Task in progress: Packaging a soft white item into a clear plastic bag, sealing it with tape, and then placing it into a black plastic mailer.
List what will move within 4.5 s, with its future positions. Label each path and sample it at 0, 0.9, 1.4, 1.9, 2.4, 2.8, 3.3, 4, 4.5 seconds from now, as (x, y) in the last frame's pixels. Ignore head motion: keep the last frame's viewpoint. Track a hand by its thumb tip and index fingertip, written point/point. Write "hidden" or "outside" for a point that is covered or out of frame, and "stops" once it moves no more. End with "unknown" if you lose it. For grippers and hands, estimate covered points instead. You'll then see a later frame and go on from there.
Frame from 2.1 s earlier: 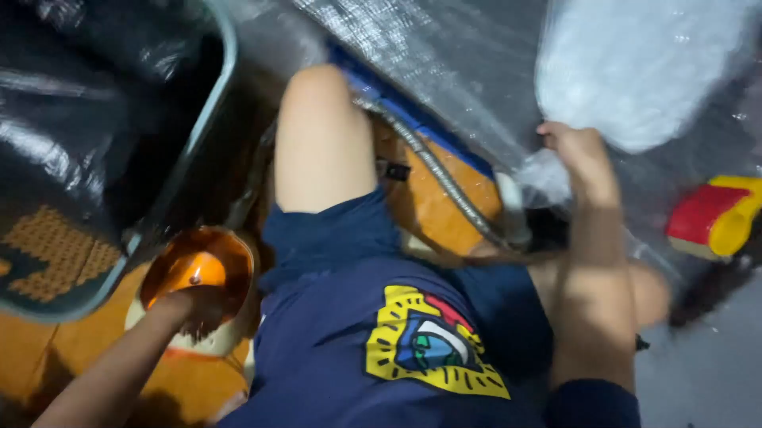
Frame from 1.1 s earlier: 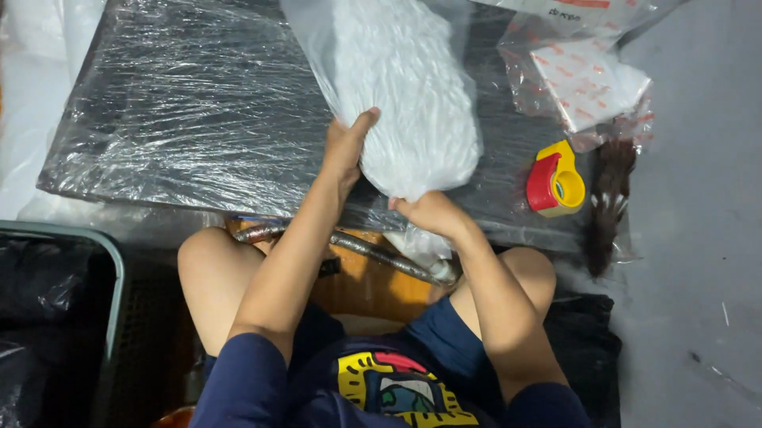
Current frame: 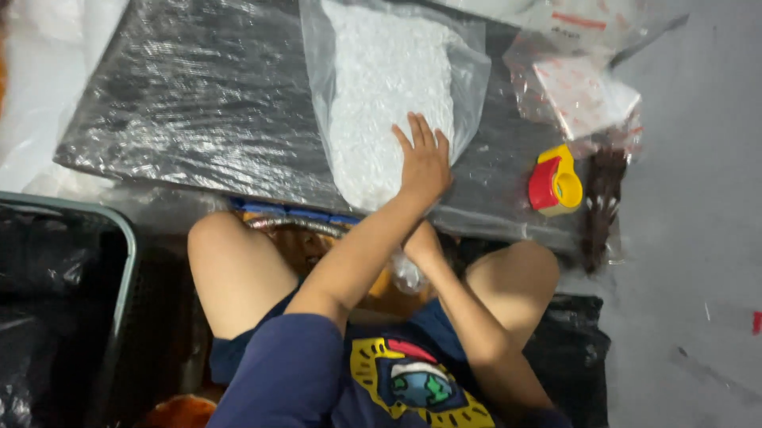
clear plastic bag with soft white item: (391, 101) (389, 134) (416, 126) (410, 147) (418, 158) (417, 167) (416, 180) (411, 181) (410, 184)
left hand: (450, 172)/(437, 132) (373, 165)/(351, 172) (434, 187)/(461, 136) (436, 201)/(441, 169) (406, 257)/(407, 253) (392, 251)/(394, 254) (386, 263)/(384, 261) (358, 224)/(356, 221) (367, 225)/(368, 223)
right hand: (396, 211)/(403, 205) (405, 217)/(411, 218) (392, 219)/(386, 227) (389, 232)/(400, 227) (399, 223)/(401, 226) (405, 239)/(405, 230) (403, 244)/(410, 244) (405, 242)/(409, 239) (402, 244)/(403, 240)

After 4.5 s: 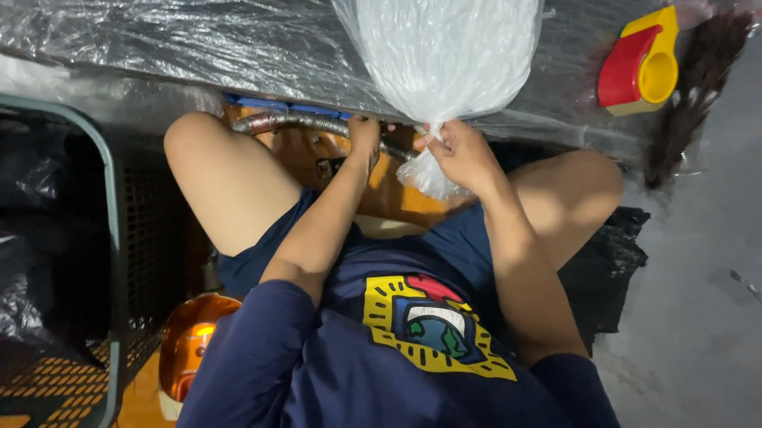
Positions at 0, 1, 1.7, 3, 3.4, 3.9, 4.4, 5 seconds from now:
clear plastic bag with soft white item: (443, 53) (449, 51) (450, 51) (454, 71) (456, 83) (455, 93) (461, 90) (465, 57)
left hand: (381, 111)/(381, 108) (361, 129)/(361, 130) (363, 143)/(366, 142) (337, 103)/(327, 106) (337, 99)/(327, 101) (319, 102)/(308, 105) (437, 167)/(442, 153) (459, 155)/(451, 149)
right hand: (424, 141)/(426, 135) (427, 141)/(425, 132) (428, 142)/(427, 130) (429, 139)/(425, 134) (437, 143)/(430, 130) (435, 146)/(430, 138) (436, 155)/(446, 151) (451, 189)/(449, 168)

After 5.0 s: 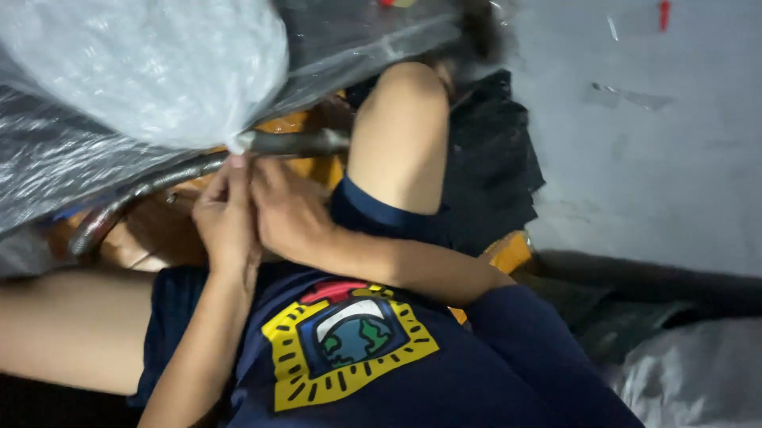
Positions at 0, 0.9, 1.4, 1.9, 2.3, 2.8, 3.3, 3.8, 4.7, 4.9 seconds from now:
clear plastic bag with soft white item: (155, 65) (199, 40) (192, 41) (144, 59) (189, 77) (180, 86) (183, 88) (176, 94) (189, 92) (190, 93)
thin clear plastic strip: (631, 95) (636, 105) (644, 109) (513, 94) (260, 162) (208, 199) (243, 180) (247, 181) (275, 185) (261, 188)
left hand: (242, 159)/(240, 155) (250, 164)/(257, 162) (245, 163)/(248, 165) (236, 161)/(247, 161) (241, 168)/(252, 165) (198, 179)/(241, 169) (229, 173)/(250, 180) (215, 181)/(239, 185) (227, 175)/(261, 192) (224, 176)/(259, 196)
right hand: (256, 197)/(242, 178) (628, 100)/(610, 102) (632, 115)/(621, 116) (510, 112)/(525, 107) (303, 177)/(302, 157) (255, 187)/(220, 191) (275, 185)/(261, 171) (277, 173)/(277, 163) (310, 168)/(315, 167) (292, 176)/(288, 184)

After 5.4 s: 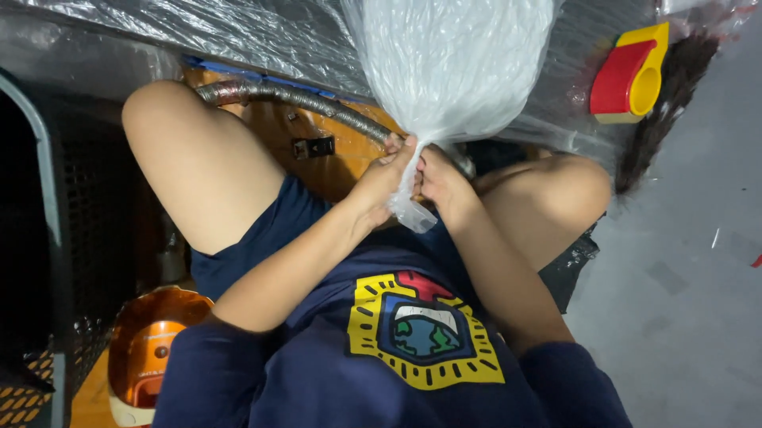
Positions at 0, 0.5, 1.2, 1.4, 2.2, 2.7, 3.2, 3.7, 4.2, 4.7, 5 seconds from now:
clear plastic bag with soft white item: (452, 65) (459, 65) (463, 49) (456, 51) (458, 67) (460, 62) (462, 59) (473, 56) (502, 21) outside outside
thin clear plastic strip: (405, 147) (393, 140) (394, 140) (408, 139) (421, 153) (398, 142) (413, 143) (434, 145) (467, 132) (483, 119) (499, 115)
left hand: (412, 136)/(422, 169) (412, 146)/(422, 170) (409, 162)/(415, 168) (406, 153)/(419, 161) (421, 148)/(435, 167) (414, 152)/(420, 147) (409, 173)/(420, 146) (434, 155)/(427, 152) (463, 117)/(464, 105) (502, 84)/(496, 60) (484, 88)/(523, 48)
right hand: (398, 129)/(415, 165) (412, 162)/(417, 173) (387, 128)/(392, 123) (406, 130)/(411, 130) (418, 153)/(421, 174) (383, 127)/(377, 141) (383, 157)/(401, 150) (458, 146)/(450, 144) (485, 136)/(471, 144) (509, 123)/(495, 134) (519, 118)/(503, 128)

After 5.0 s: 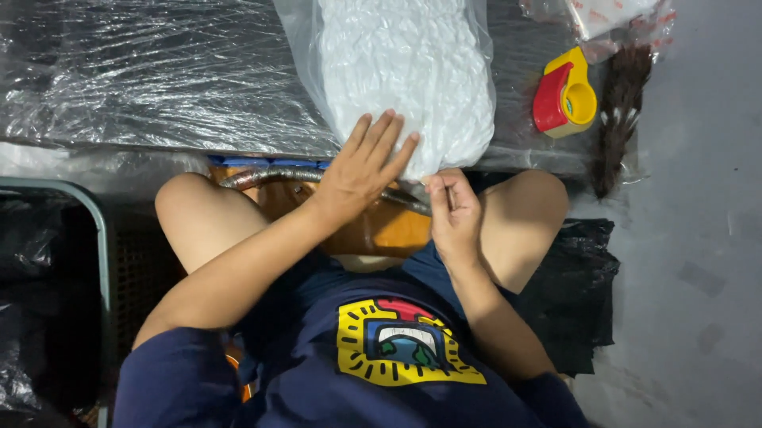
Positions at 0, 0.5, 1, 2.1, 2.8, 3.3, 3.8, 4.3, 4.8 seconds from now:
clear plastic bag with soft white item: (405, 81) (393, 65) (389, 26) outside outside outside outside outside (386, 8)
left hand: (403, 163)/(417, 132) (372, 139)/(396, 120) (372, 116)/(372, 76) (383, 112)/(388, 19) (375, 104)/(371, 44) (387, 93)/(376, 36) (406, 81)/outside (385, 74)/outside (390, 105)/(406, 7)
right hand: (434, 181)/(427, 191) (390, 188)/(387, 176) (382, 136)/(369, 89) (389, 104)/(401, 58) (394, 110)/(393, 13) (402, 92)/(431, 4) (412, 56)/(420, 13) (402, 16)/outside (405, 109)/(430, 1)

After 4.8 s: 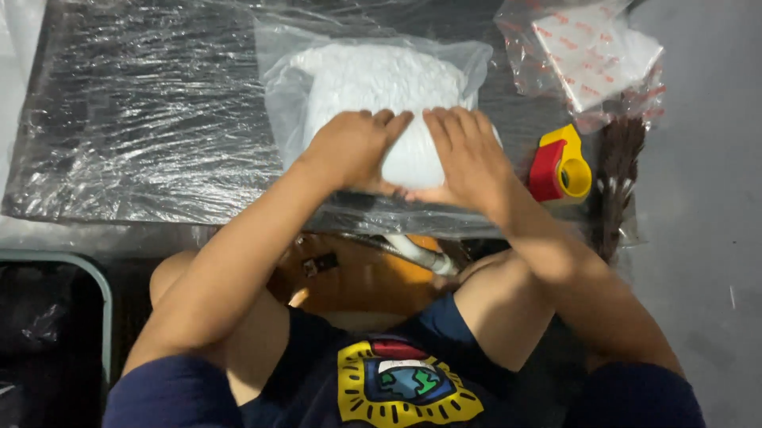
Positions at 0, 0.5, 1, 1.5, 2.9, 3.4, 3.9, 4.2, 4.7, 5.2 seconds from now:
clear plastic bag with soft white item: (387, 117) (390, 136) (393, 129) (383, 113) hidden hidden (382, 91) (378, 91) (377, 95) (372, 96)
left hand: (396, 195)/(404, 114) (406, 203)/(401, 133) (421, 146)/(393, 111) (410, 90)/(388, 57) unknown
right hand: (410, 197)/(425, 109) (423, 213)/(425, 132) (429, 166)/(425, 110) (418, 132)/(430, 101) unknown

